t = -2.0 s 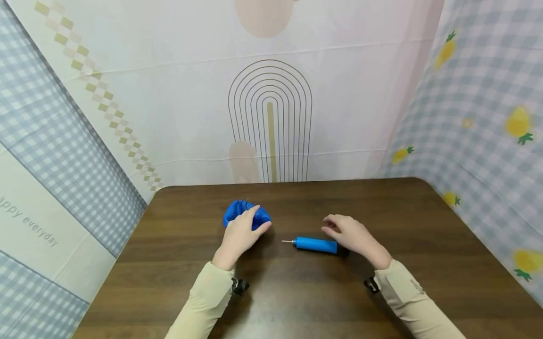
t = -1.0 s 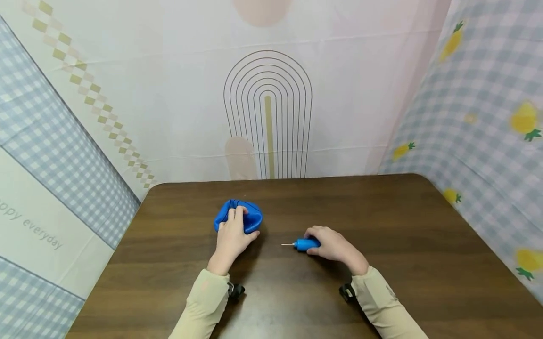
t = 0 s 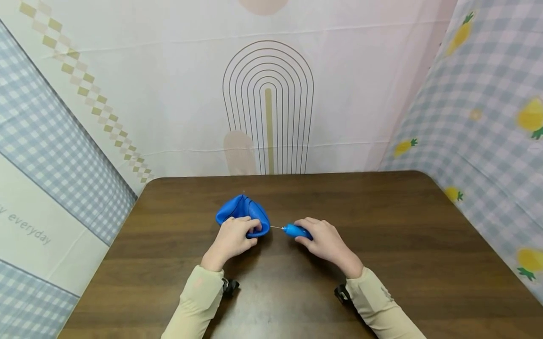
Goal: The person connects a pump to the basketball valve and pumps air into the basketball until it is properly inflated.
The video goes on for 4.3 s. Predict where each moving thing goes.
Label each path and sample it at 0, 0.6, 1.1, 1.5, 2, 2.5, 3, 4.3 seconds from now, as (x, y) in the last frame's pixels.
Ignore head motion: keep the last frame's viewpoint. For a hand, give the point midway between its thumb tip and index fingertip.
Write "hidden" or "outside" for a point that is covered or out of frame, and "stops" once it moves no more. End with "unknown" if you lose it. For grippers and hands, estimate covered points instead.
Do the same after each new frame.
left hand: (261, 235) (257, 237) (256, 240) (257, 241) (264, 231) (266, 222) (268, 222) (263, 225)

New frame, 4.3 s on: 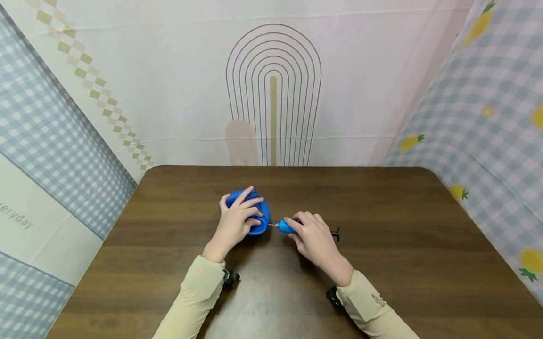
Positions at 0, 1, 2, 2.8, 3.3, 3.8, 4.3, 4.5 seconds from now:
deflated blue basketball: (248, 212) (254, 214) (259, 221) (243, 220) (236, 224) (230, 220) (233, 222) (236, 224)
blue hand pump with black plunger: (300, 228) (304, 222) (304, 226) (288, 226) (289, 228) (273, 214) (282, 225) (284, 227)
left hand: (264, 218) (271, 212) (278, 216) (260, 215) (297, 227) (284, 216) (295, 226) (301, 228)
right hand: (288, 227) (292, 218) (286, 222) (299, 230) (298, 226) (333, 203) (308, 207) (301, 208)

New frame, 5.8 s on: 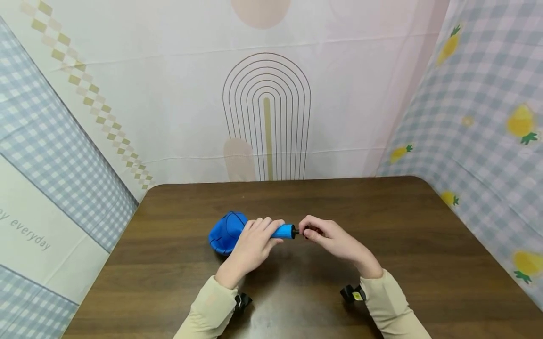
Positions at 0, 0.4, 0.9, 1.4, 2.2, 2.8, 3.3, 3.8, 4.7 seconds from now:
blue hand pump with black plunger: (272, 230) (266, 228) (266, 229) (269, 233) (275, 235) (269, 233) (258, 226) (272, 233) (267, 230)
left hand: (286, 231) (284, 230) (282, 230) (286, 234) (291, 236) (284, 233) (275, 227) (287, 233) (282, 231)
right hand: (305, 232) (329, 226) (318, 230) unknown

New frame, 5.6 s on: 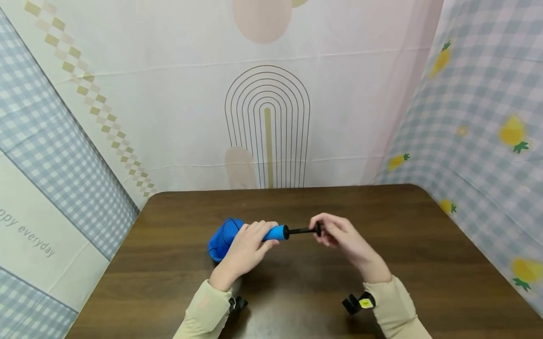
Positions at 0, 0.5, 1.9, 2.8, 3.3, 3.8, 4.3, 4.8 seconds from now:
right hand: (319, 224) (302, 231) (312, 228) (299, 236) (329, 220) (300, 234) (326, 221) (299, 234)

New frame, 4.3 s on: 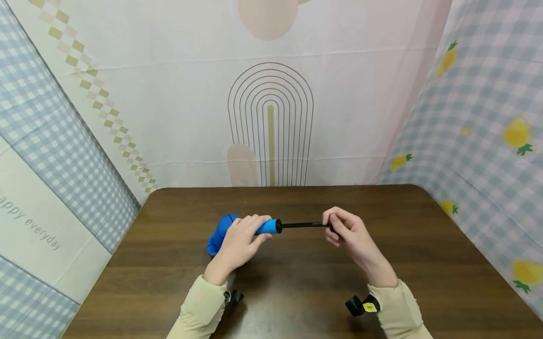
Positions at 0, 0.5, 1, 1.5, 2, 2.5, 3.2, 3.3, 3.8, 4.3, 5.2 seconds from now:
blue hand pump with black plunger: (259, 227) (271, 234) (259, 226) (274, 237) (259, 226) (270, 232) (272, 234) (274, 233) (257, 225) (271, 233) (274, 237)
left hand: (274, 227) (288, 234) (275, 226) (289, 237) (276, 227) (285, 233) (287, 234) (287, 233) (274, 225) (283, 233) (287, 238)
right hand: (328, 220) (300, 232) (326, 218) (302, 231) (323, 219) (307, 224) (300, 228) (302, 227) (321, 216) (303, 229) (301, 238)

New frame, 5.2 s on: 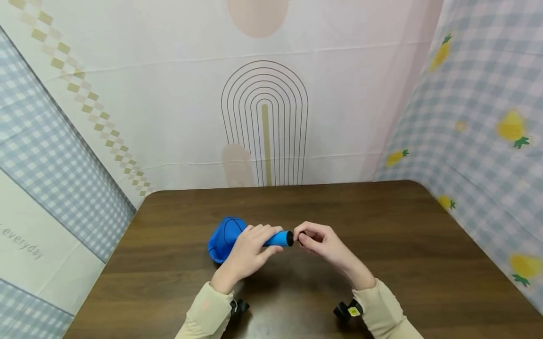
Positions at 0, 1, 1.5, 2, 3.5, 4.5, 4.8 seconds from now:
blue hand pump with black plunger: (271, 238) (270, 237) (258, 231) (267, 234) (267, 233) (267, 234) (253, 226)
left hand: (284, 239) (286, 238) (275, 232) (281, 234) (282, 232) (282, 233) (270, 226)
right hand: (298, 239) (299, 237) (317, 228) (308, 231) (300, 227) (298, 228) (321, 213)

